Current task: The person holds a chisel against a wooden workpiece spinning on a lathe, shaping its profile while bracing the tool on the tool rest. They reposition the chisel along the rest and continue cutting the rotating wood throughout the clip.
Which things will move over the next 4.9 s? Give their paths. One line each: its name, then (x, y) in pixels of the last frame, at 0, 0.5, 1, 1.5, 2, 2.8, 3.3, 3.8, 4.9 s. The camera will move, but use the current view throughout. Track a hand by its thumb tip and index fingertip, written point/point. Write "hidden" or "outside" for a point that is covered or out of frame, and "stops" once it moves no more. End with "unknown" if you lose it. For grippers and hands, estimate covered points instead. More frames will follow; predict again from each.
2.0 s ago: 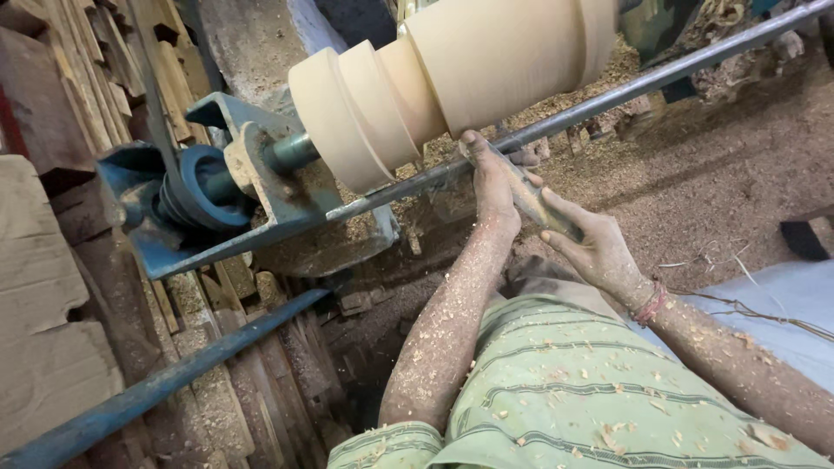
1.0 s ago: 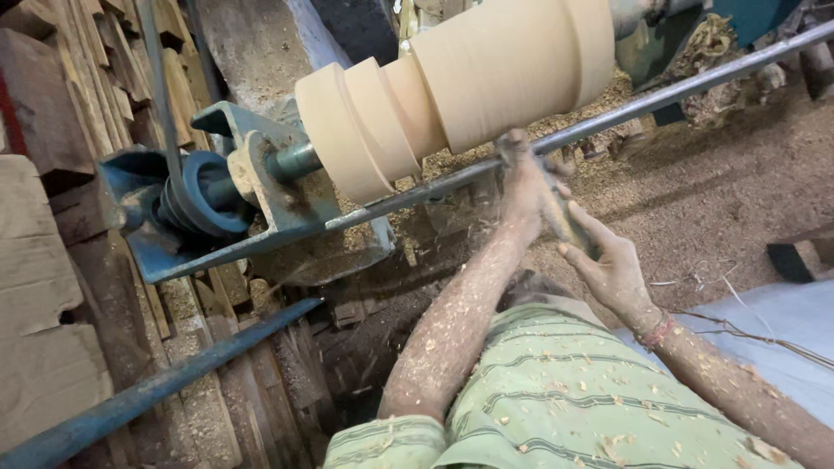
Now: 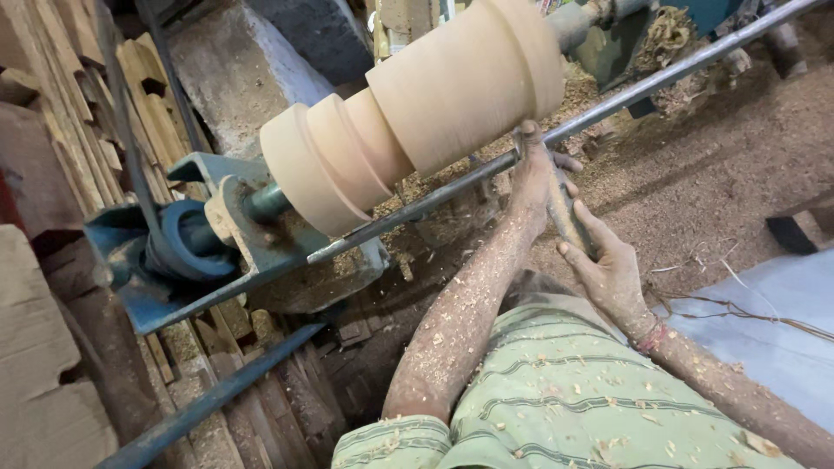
flat metal turning chisel: (562, 207) (544, 219) (533, 221) (519, 223) (490, 234) (542, 215) (547, 213) (553, 210) (633, 315)
left hand: (526, 128)/(563, 157) (500, 140)/(544, 158) (478, 150)/(534, 177) (461, 162)/(503, 170) (422, 184)/(471, 184) (499, 143)/(537, 161) (507, 138)/(541, 155) (518, 132)/(559, 168) (396, 338)/(402, 355)
right hand: (561, 249)/(579, 204) (549, 258)/(563, 215) (544, 260)/(551, 215) (535, 265)/(539, 218) (509, 274)/(508, 227) (552, 257)/(565, 212) (555, 256)/(570, 213) (553, 254)/(572, 211) (656, 357)/(672, 326)

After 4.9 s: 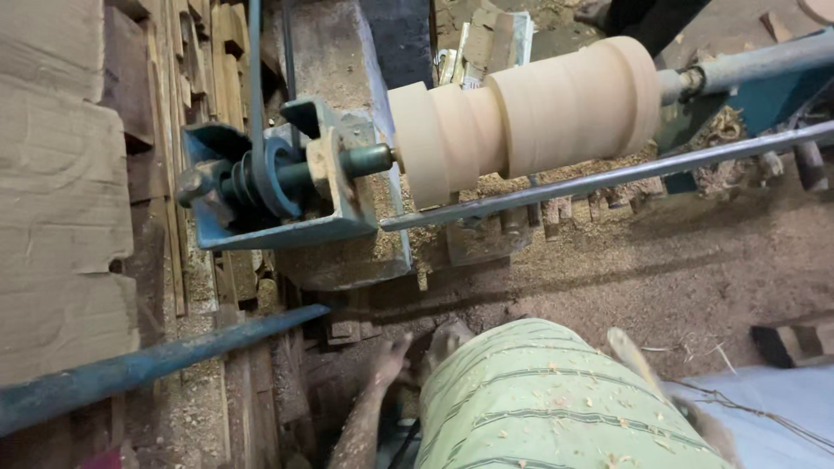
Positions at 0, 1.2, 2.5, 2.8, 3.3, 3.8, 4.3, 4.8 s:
flat metal turning chisel: (639, 366) hidden (572, 241) (566, 243) (553, 243) (575, 241) (597, 243) (612, 240)
left hand: (411, 334)/(408, 354) (397, 353)/(395, 362) (538, 176)/(574, 200) (528, 177)/(564, 199) (505, 182)/(545, 201) (533, 175)/(568, 197) (563, 170)/(601, 210) (586, 163)/(614, 193)

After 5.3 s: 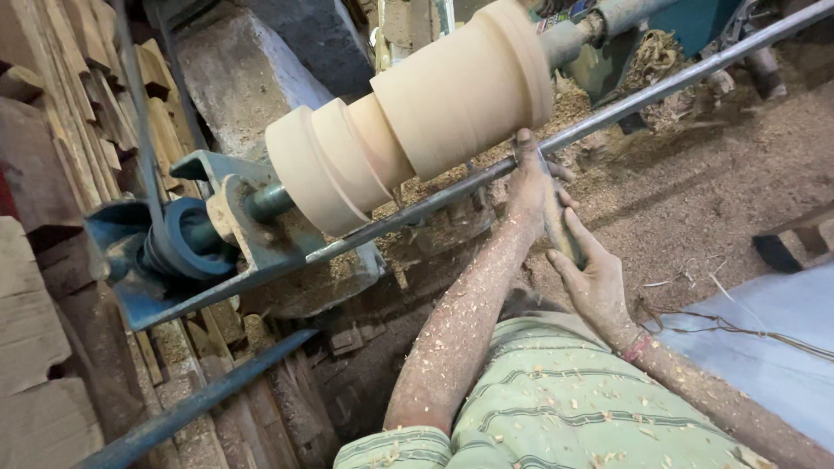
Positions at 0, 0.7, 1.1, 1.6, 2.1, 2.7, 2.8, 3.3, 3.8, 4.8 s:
flat metal turning chisel: (556, 218) (510, 231) (490, 242) (484, 243) (480, 244) (477, 246) (477, 244) (479, 246) (484, 245) (538, 222)
left hand: (520, 136)/(559, 171) (472, 156)/(515, 185) (446, 175)/(493, 200) (438, 176)/(489, 200) (433, 181)/(482, 198) (426, 184)/(474, 196) (425, 182)/(476, 201) (423, 184)/(476, 203) (425, 183)/(477, 188) (483, 153)/(532, 169)
right hand: (551, 255)/(572, 210) (513, 275)/(528, 231) (495, 284)/(508, 241) (492, 286)/(502, 241) (491, 287)/(500, 241) (488, 289)/(494, 242) (488, 289)/(494, 242) (490, 285)/(494, 239) (498, 282)/(500, 234) (546, 260)/(554, 217)

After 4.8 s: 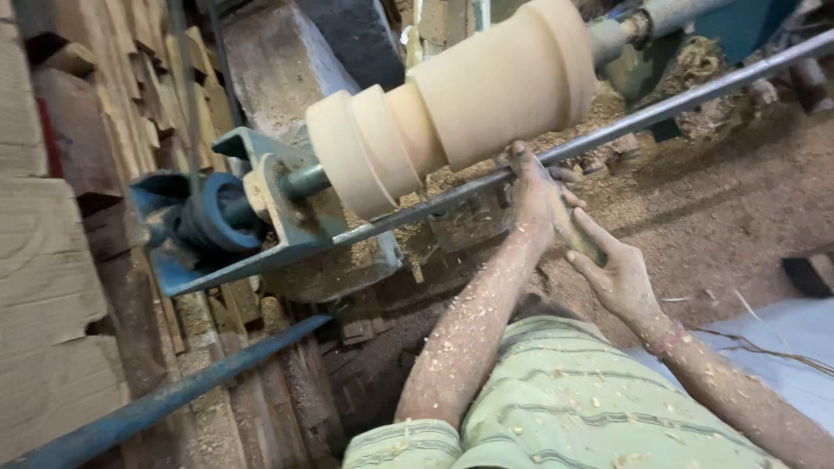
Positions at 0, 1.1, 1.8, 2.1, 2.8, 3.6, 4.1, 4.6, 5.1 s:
flat metal turning chisel: (566, 220) (580, 220) (539, 232) (519, 234) (510, 236) (520, 237) (546, 230) (551, 224) (565, 218)
left hand: (515, 148)/(562, 168) (552, 133)/(583, 163) (504, 151)/(542, 179) (482, 164)/(524, 192) (459, 174)/(503, 185) (460, 173)/(500, 177) (504, 153)/(546, 169) (522, 148)/(560, 173) (549, 131)/(577, 154)
right hand: (571, 259)/(582, 217) (577, 254)/(600, 210) (537, 270)/(556, 226) (523, 279)/(538, 235) (519, 279)/(527, 232) (531, 275)/(535, 225) (547, 270)/(563, 226) (549, 266)/(571, 224) (552, 258)/(582, 219)

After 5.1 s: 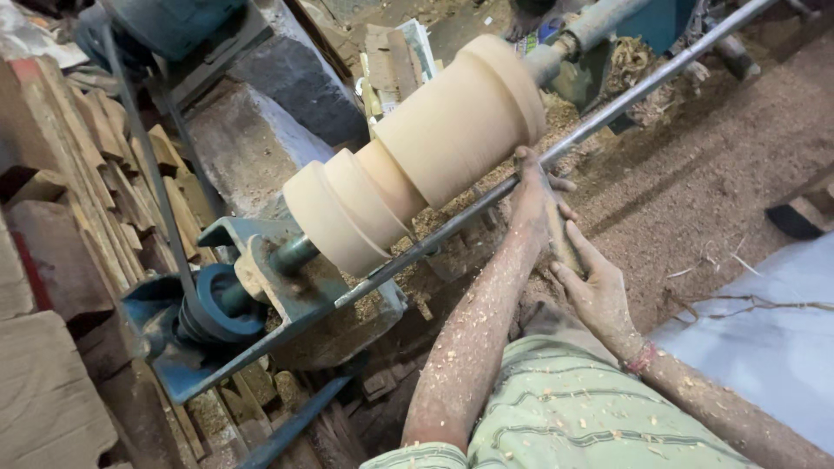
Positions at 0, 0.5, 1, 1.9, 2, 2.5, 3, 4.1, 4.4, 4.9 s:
flat metal turning chisel: (556, 228) (550, 235) (532, 244) (505, 262) (503, 263) (507, 258) (512, 257) (503, 238) (500, 239) (516, 242)
left hand: (519, 151)/(551, 164) (504, 161)/(541, 171) (484, 179)/(525, 196) (449, 205)/(494, 214) (449, 206)/(494, 211) (447, 207)/(491, 211) (488, 233)/(509, 240) (469, 216)/(488, 224) (461, 216)/(477, 213) (450, 205)/(506, 208)
right hand: (555, 269)/(573, 225) (557, 274)/(568, 228) (545, 286)/(552, 240) (518, 304)/(521, 257) (517, 305)/(520, 258) (526, 297)/(525, 250) (535, 306)/(536, 258) (540, 282)/(531, 233) (536, 277)/(520, 229) (542, 281)/(535, 235)

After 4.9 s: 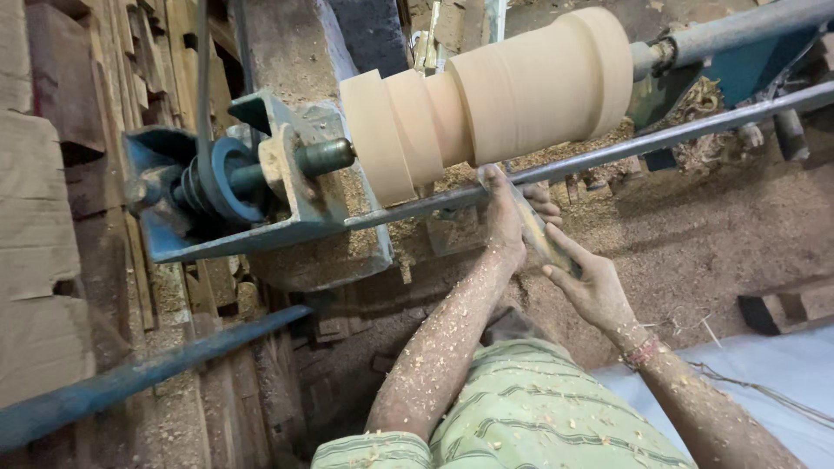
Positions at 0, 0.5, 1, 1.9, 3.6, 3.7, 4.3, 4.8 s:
flat metal turning chisel: (533, 228) (574, 216) (604, 214) (579, 215) (515, 229) (523, 230) (553, 232) (582, 235)
left hand: (484, 171)/(534, 193) (529, 159)/(573, 177) (561, 150)/(602, 172) (564, 144)/(601, 186) (466, 171)/(514, 186) (478, 153)/(526, 169) unknown
right hand: (545, 272)/(554, 227) (587, 259)/(596, 215) (613, 253)/(622, 212) (576, 257)/(596, 222) (526, 253)/(527, 212) unknown

